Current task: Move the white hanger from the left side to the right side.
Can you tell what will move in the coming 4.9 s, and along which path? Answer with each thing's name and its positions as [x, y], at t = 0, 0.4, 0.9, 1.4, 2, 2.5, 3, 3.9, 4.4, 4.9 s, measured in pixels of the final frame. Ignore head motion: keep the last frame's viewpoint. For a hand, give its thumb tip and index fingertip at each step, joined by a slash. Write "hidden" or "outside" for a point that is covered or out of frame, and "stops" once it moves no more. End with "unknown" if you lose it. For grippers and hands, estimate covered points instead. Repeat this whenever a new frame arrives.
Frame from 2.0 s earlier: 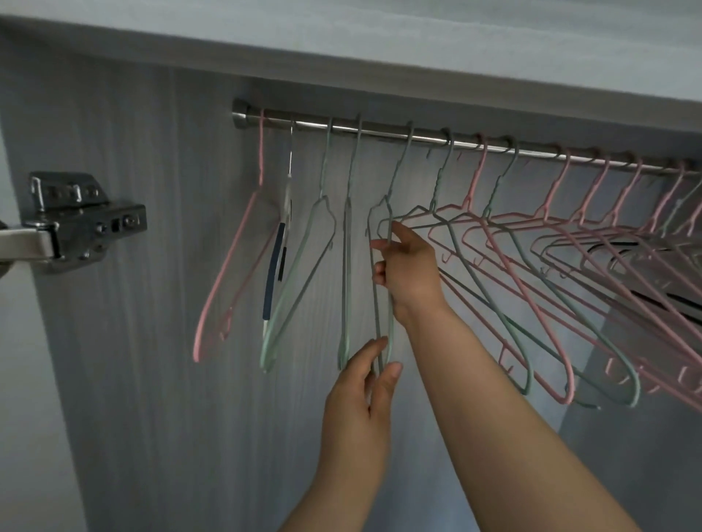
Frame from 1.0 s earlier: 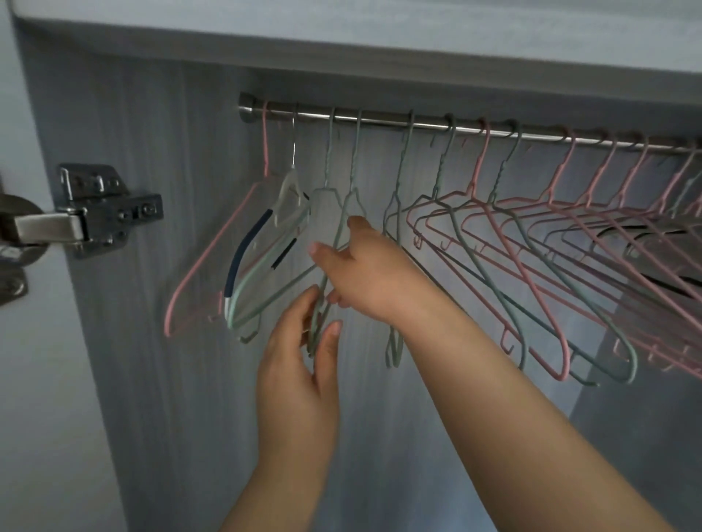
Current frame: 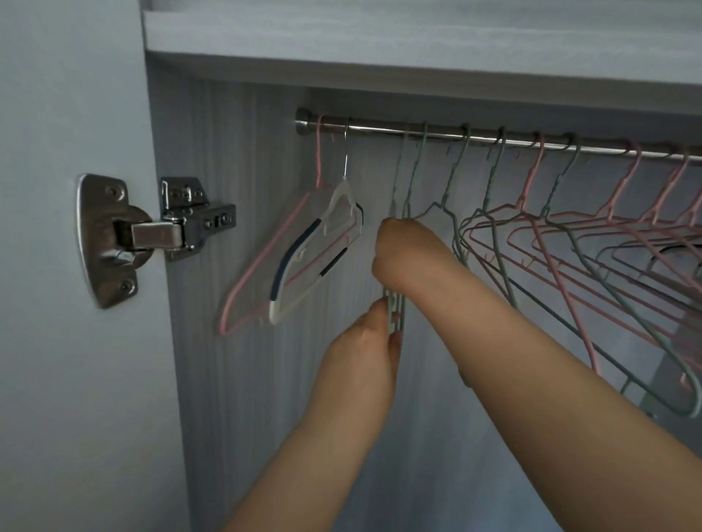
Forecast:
white hanger with navy pads: [320, 241] [320, 241] [338, 238] [370, 247] [373, 259] [355, 238] [352, 236] [353, 250] stops
green wire hanger: [392, 269] [398, 275] [398, 275] [398, 275] [398, 275] [398, 275] [398, 275] [402, 271] [405, 276] [404, 267]
green wire hanger: [403, 269] [413, 278] [413, 278] [413, 278] [413, 278] [413, 278] [413, 278] [412, 273] [421, 272] [423, 268]
pink wire hanger: [280, 258] [280, 258] [312, 248] [303, 246] [298, 253] [303, 248] [293, 248] [279, 265] stops
left hand: [393, 324]/[392, 293] [326, 281]/[291, 226] [298, 297]/[287, 262] [358, 311]/[337, 281] [256, 307]/[262, 266] [243, 312]/[244, 256] [229, 316]/[247, 267] [399, 317]/[427, 302] [389, 310]/[394, 295] [416, 319]/[435, 339]
right hand: [385, 253]/[383, 240] [365, 226]/[371, 210] [329, 276]/[330, 257] [356, 270]/[366, 255] [338, 289]/[379, 223] [337, 252]/[325, 242] [333, 248]/[330, 233] [406, 303]/[429, 262] [421, 297]/[430, 279] [440, 297]/[441, 275]

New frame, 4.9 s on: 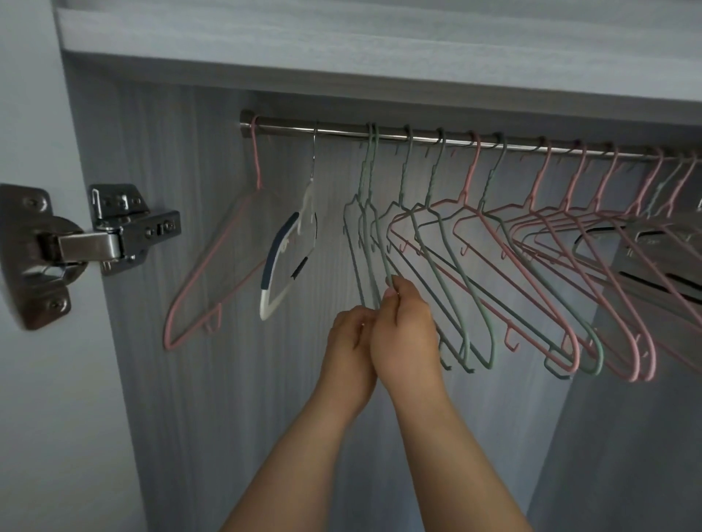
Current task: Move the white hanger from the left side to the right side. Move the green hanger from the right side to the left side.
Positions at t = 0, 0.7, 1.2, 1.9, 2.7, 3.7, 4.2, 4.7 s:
white hanger with navy pads: [292, 247] [292, 247] [296, 245] [275, 239] [287, 246] stops
green wire hanger: [360, 263] [315, 263] [316, 276] [312, 266] [359, 276] stops
green wire hanger: [377, 263] [374, 262] [371, 242] [371, 242] [375, 252] [397, 276] stops
green wire hanger: [419, 269] [419, 269] [419, 269] [419, 269] [419, 269] [419, 269] [405, 247] [442, 279]
left hand: [374, 312]/[393, 328] [306, 282]/[318, 313] [291, 276]/[259, 247] [259, 259]/[273, 271] [296, 282]/[280, 253] [395, 301]/[401, 266] [453, 306]/[455, 274] [434, 305]/[434, 270]
right hand: [395, 289]/[395, 269] [378, 282]/[390, 258] [333, 271]/[344, 220] [309, 280]/[304, 295] [375, 268]/[383, 230] [430, 239]/[434, 200] [413, 307]/[419, 300] [448, 260]/[444, 249]

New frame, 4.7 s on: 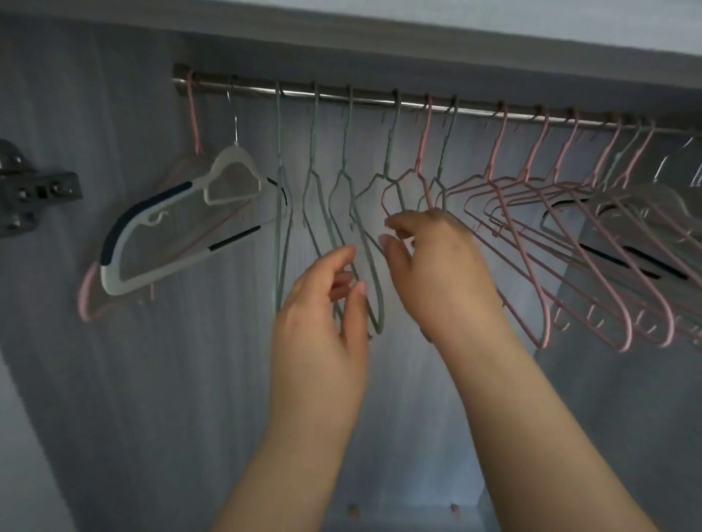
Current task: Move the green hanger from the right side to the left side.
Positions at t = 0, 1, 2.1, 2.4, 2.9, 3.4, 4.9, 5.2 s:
green wire hanger: [386, 214] [399, 239] [358, 239] [354, 241] [353, 249] stops
pink wire hanger: [417, 197] [461, 236] [417, 235] [411, 237] [408, 247] stops
green wire hanger: [441, 203] [441, 203] [441, 203] [441, 203] [456, 242] [455, 242] [480, 248] [490, 244]
left hand: [360, 276]/[362, 240] [429, 269]/[444, 268] [377, 256]/[389, 264] [374, 259]/[388, 263] [517, 271]/[505, 222] [505, 297]/[507, 268] [567, 318]/[507, 268] [549, 307]/[535, 270]
right hand: [384, 230]/[386, 219] [471, 269]/[465, 227] [437, 256]/[423, 239] [424, 252]/[412, 244] [489, 268]/[491, 237] [495, 268]/[480, 246] [607, 317]/[602, 269] [595, 293]/[589, 248]

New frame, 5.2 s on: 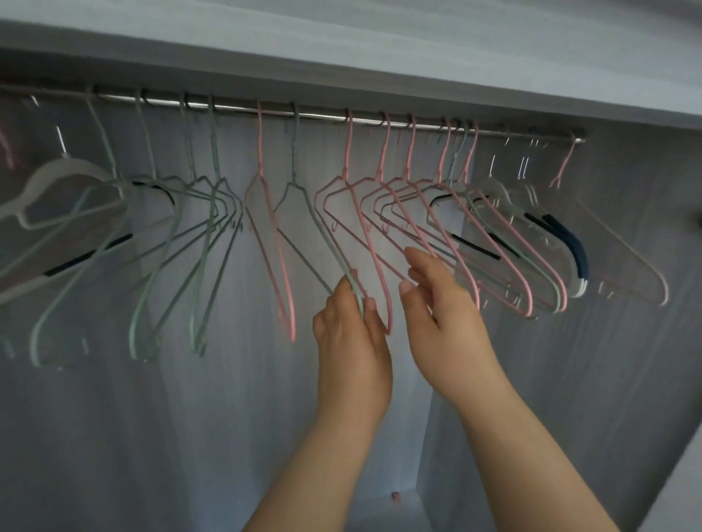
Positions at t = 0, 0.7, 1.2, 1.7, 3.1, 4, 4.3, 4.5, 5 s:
green wire hanger: [316, 243] [314, 246] [322, 249] [352, 258] stops
pink wire hanger: [356, 243] [354, 235] [350, 237] [372, 254] stops
pink wire hanger: [395, 230] [395, 230] [395, 230] [395, 230] [399, 246] [369, 252] stops
pink wire hanger: [428, 236] [428, 236] [428, 236] [428, 236] [428, 236] [450, 245] [444, 246] [430, 245] [425, 249]
left hand: [371, 297]/[363, 263] [341, 307]/[339, 267] [352, 302]/[341, 266] [452, 301]/[411, 246] [430, 328]/[424, 294] [476, 309]/[466, 266] [457, 308]/[452, 265] [443, 312]/[441, 268] [442, 315]/[430, 273]
right hand: [403, 280]/[402, 240] [374, 255]/[358, 242] [360, 251]/[345, 251] [448, 267]/[438, 235] [406, 278]/[397, 282] [460, 275]/[451, 252] [444, 275]/[430, 253] [429, 279]/[420, 255] [437, 278]/[426, 253]

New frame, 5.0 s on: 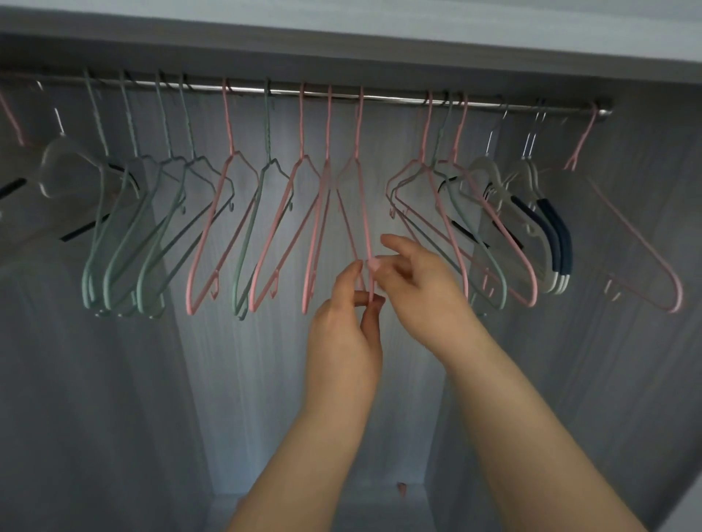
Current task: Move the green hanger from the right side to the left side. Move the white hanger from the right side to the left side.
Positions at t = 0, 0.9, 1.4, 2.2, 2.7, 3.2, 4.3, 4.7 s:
pink wire hanger: [433, 222] [419, 228] [389, 232] [378, 234] stops
green wire hanger: [466, 230] [466, 230] [445, 236] [432, 225] [403, 227] [414, 230] [432, 235] [432, 235]
pink wire hanger: [494, 228] [494, 228] [462, 199] [437, 227] [419, 229] [450, 229] [472, 224] [472, 224]
left hand: [375, 300]/[367, 254] [439, 293]/[442, 272] [419, 299]/[404, 263] [431, 288]/[444, 275] [411, 293]/[421, 288] [435, 296]/[445, 294] [556, 291]/[537, 249] [533, 281]/[522, 241]
right hand: [370, 260]/[372, 234] [429, 259]/[426, 237] [447, 223]/[448, 190] [433, 255]/[430, 231] [416, 255]/[412, 231] [455, 249]/[452, 228] [524, 248]/[515, 233] [511, 244]/[506, 232]

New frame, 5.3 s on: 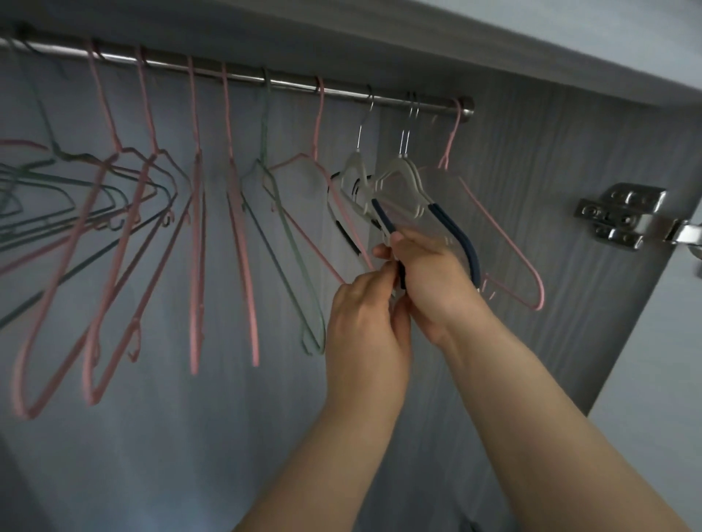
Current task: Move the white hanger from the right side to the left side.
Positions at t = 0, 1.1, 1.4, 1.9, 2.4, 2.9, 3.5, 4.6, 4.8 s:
white hanger with navy pads: [367, 214] [368, 234] stops
white hanger with navy pads: [419, 214] [434, 220] [438, 229] [423, 222] [404, 225] [404, 234] stops
white hanger with navy pads: [431, 213] [444, 215] [454, 221] [458, 221] [458, 221] [434, 227] [416, 227] [448, 224] [448, 224]
left hand: [397, 300]/[395, 258] [482, 292]/[453, 257] [490, 308]/[477, 277] [446, 291]/[463, 275] [420, 306]/[439, 284] [497, 305]/[471, 268] [434, 291]/[428, 255] [489, 299]/[455, 254] [481, 292]/[462, 251]
right hand: [392, 235]/[378, 234] [467, 249]/[462, 220] [472, 260]/[463, 229] [436, 238]/[429, 215] [401, 244]/[393, 225] [458, 224]/[447, 240] [414, 254]/[406, 222] [506, 237]/[500, 212] [480, 207]/[461, 219]

